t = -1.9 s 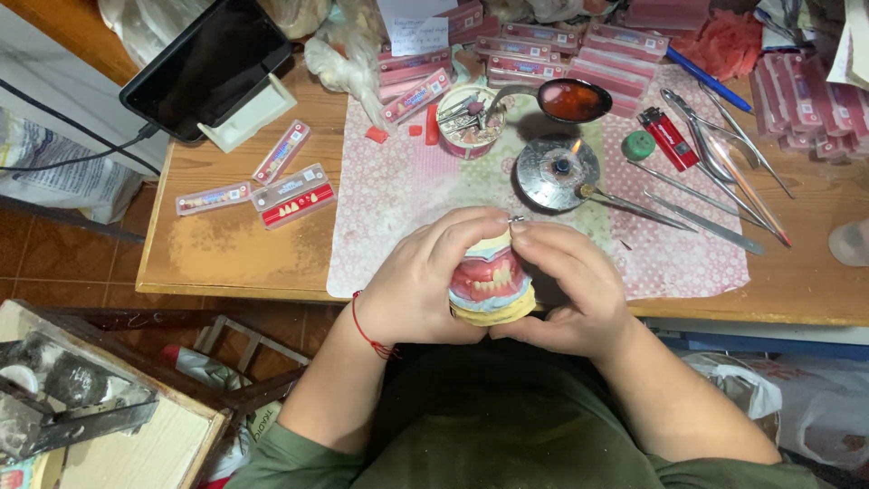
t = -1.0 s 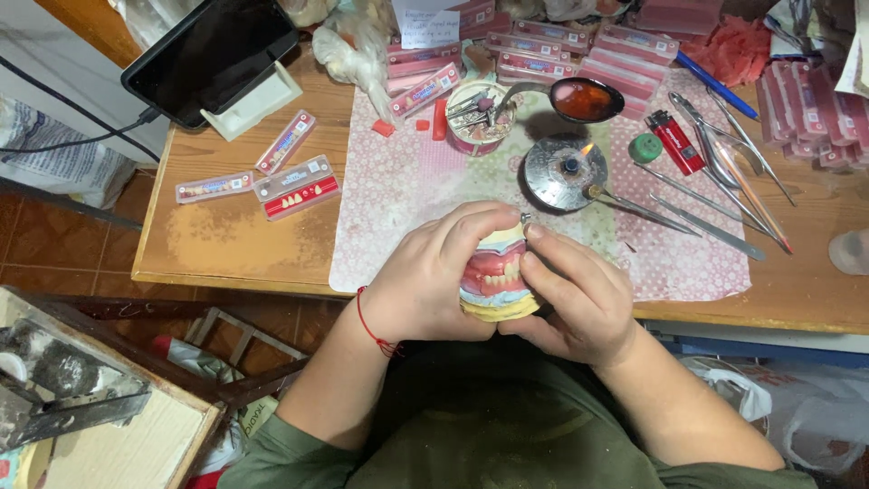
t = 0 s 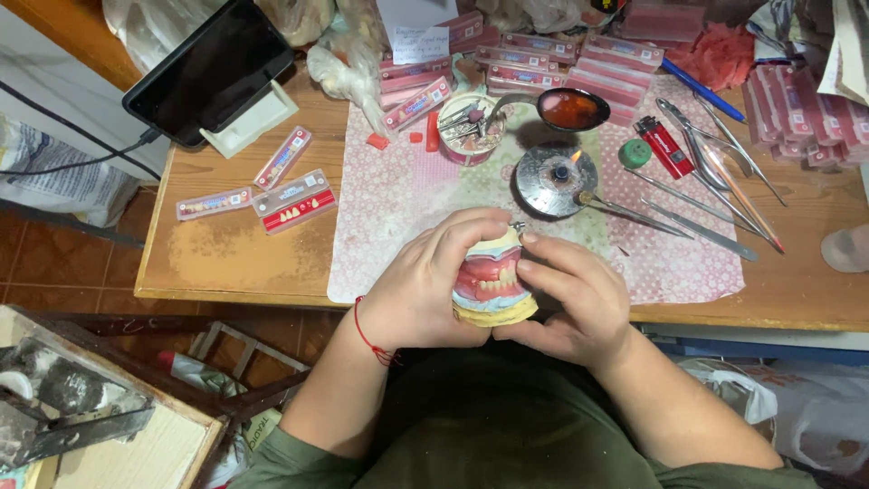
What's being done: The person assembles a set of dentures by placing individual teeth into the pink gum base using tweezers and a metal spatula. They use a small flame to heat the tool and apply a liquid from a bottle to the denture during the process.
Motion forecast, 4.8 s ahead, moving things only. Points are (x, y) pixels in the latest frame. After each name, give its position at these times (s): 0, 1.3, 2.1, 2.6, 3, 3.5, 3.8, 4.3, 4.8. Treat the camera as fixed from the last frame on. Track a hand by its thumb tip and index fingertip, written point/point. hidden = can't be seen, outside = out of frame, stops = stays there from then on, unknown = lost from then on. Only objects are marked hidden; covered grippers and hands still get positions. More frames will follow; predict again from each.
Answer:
left hand: (499, 319)/(500, 231) (502, 306)/(471, 275) (507, 313)/(470, 276) (495, 305)/(473, 273) (497, 303)/(476, 271) (488, 299)/(487, 272) (485, 298)/(489, 269) (493, 300)/(483, 262) (499, 301)/(481, 261)
right hand: (497, 336)/(522, 267) (504, 331)/(519, 277) (513, 331)/(515, 271) (505, 326)/(518, 261) (506, 326)/(506, 269) (508, 330)/(521, 254) (500, 326)/(512, 268) (496, 320)/(495, 281) (499, 322)/(501, 274)

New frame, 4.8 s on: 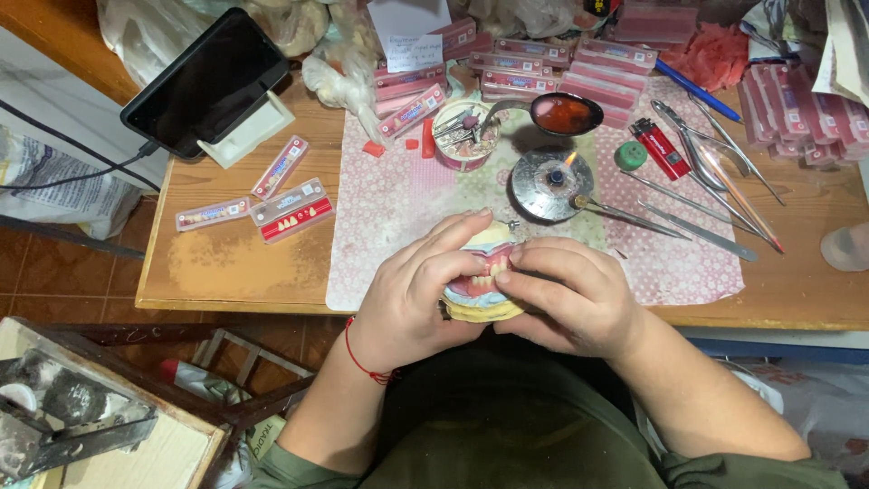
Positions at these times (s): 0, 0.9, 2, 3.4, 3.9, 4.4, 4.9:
left hand: (500, 305)/(481, 266) (473, 263)/(493, 227) (462, 209)/(478, 183) (452, 201)/(473, 185) (485, 238)/(479, 180) (478, 231)/(476, 181) (476, 229)/(477, 181)
right hand: (501, 326)/(502, 278) (492, 322)/(503, 301) (499, 230)/(497, 229) (485, 232)/(492, 206) (488, 225)/(491, 219) (486, 220)/(494, 218) (485, 218)/(499, 222)

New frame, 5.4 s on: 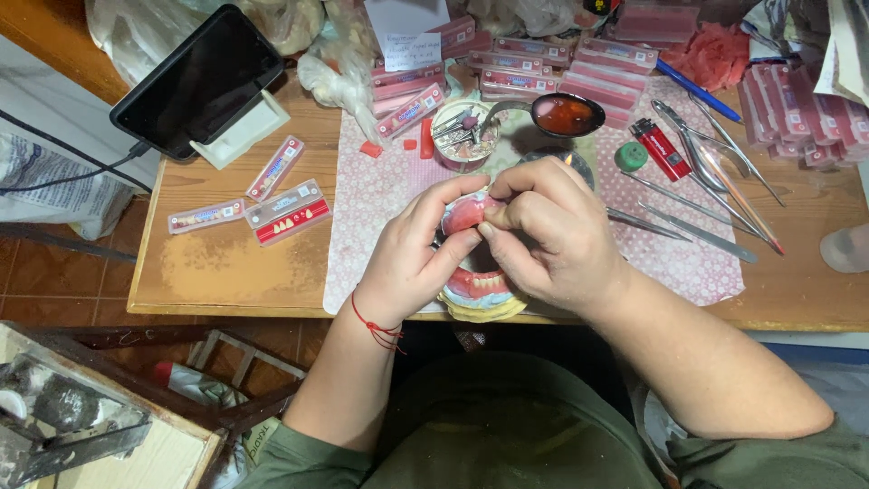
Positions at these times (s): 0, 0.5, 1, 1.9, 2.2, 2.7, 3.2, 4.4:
right hand: (486, 221)/(505, 225) (483, 226)/(485, 212) (486, 217)/(483, 220) (489, 217)/(482, 215) (485, 222)/(482, 216) (486, 221)/(482, 214) (501, 221)/(499, 212) (502, 212)/(499, 225)

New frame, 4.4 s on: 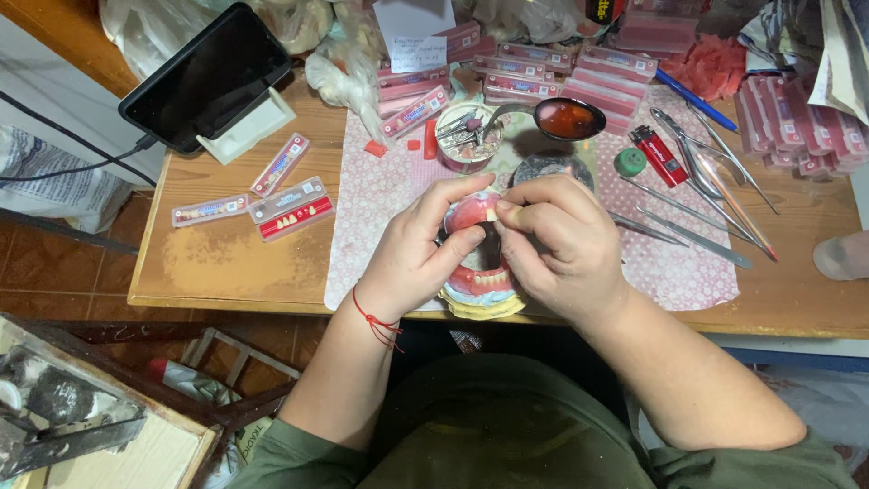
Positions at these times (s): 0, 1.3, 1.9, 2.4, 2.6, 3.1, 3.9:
denture model on hinged articulator: (479, 257) (484, 265) (490, 276) stops
left hand: (482, 230)/(487, 177) (473, 244)/(490, 204) (479, 270)/(500, 232) (501, 321)/(500, 231) (506, 317)/(502, 230) stops
right hand: (504, 209)/(501, 222) (485, 328)/(512, 213) (484, 328)/(512, 240) (483, 327)/(516, 240) (488, 321)/(521, 262) (484, 318)/(514, 273) (485, 318)/(519, 269)

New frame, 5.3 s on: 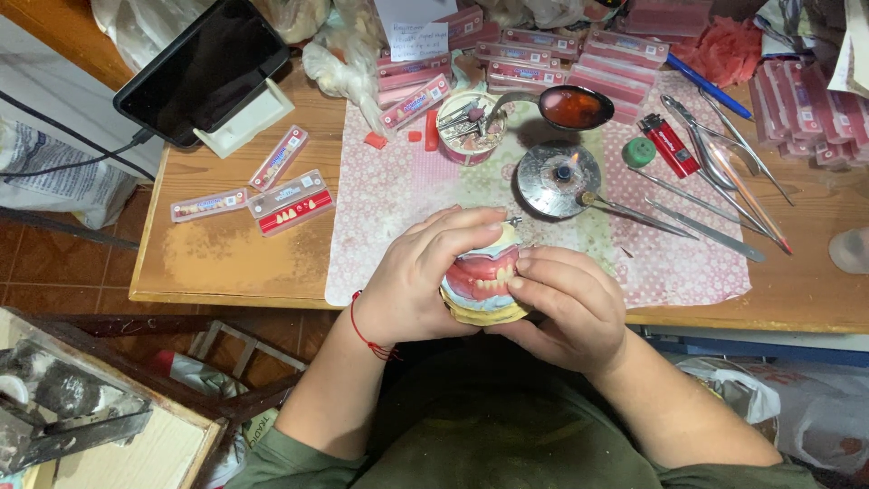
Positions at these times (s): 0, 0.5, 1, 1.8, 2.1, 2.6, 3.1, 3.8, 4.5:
long thin metal wax spatula: (695, 200) (695, 200) (695, 200) (695, 200) (699, 207) (662, 324) (633, 288) (628, 250) (630, 240)
left hand: (509, 321)/(500, 231) (503, 319)/(500, 229) (507, 322)/(498, 231) (484, 318)/(476, 219) (474, 314)/(473, 217) (495, 324)/(504, 233) (479, 316)/(493, 224) (492, 302)/(488, 228) (487, 297)/(490, 227)
right hand: (485, 316)/(511, 284) (483, 317)/(517, 287) (483, 318)/(516, 284) (744, 234)/(740, 217) (737, 244)/(735, 204) (579, 290)/(573, 268) (551, 283)/(548, 265) (538, 276)/(567, 253) (536, 270)/(563, 248)

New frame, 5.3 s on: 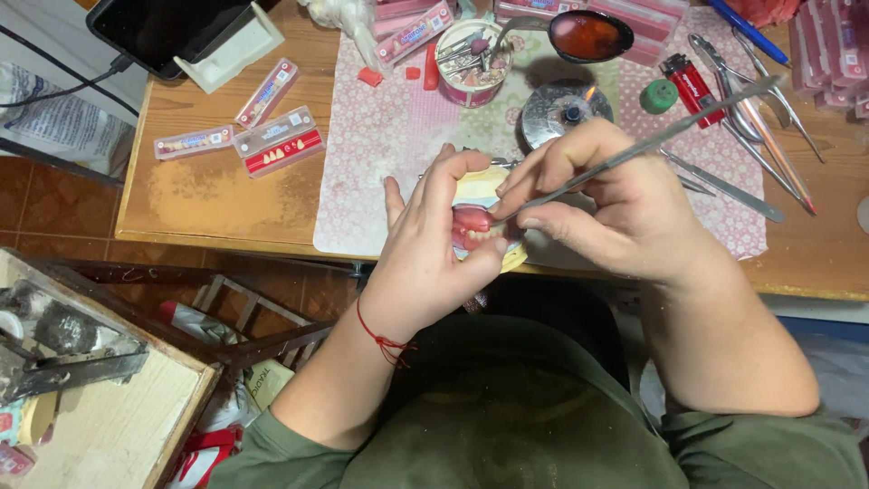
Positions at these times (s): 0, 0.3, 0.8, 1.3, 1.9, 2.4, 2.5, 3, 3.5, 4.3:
long thin metal wax spatula: (635, 149) (611, 139) (615, 135) (651, 146) (655, 165) (657, 170) (658, 170) (659, 170) (665, 152) (647, 191)
left hand: (499, 247)/(485, 168) (499, 244)/(484, 169) (498, 242)/(486, 170) (497, 241)/(486, 171) (503, 240)/(488, 171) (503, 238)/(489, 172) (501, 240)/(489, 173) (501, 238)/(489, 174) (508, 262)/(485, 171) (496, 246)/(486, 172)
right hand: (528, 215)/(555, 187) (519, 217)/(532, 195) (523, 213)/(537, 197) (549, 207)/(580, 181) (547, 216)/(582, 194) (545, 217)/(582, 198) (545, 219)/(581, 197) (542, 219)/(581, 196) (554, 206)/(588, 181) (539, 232)/(568, 212)

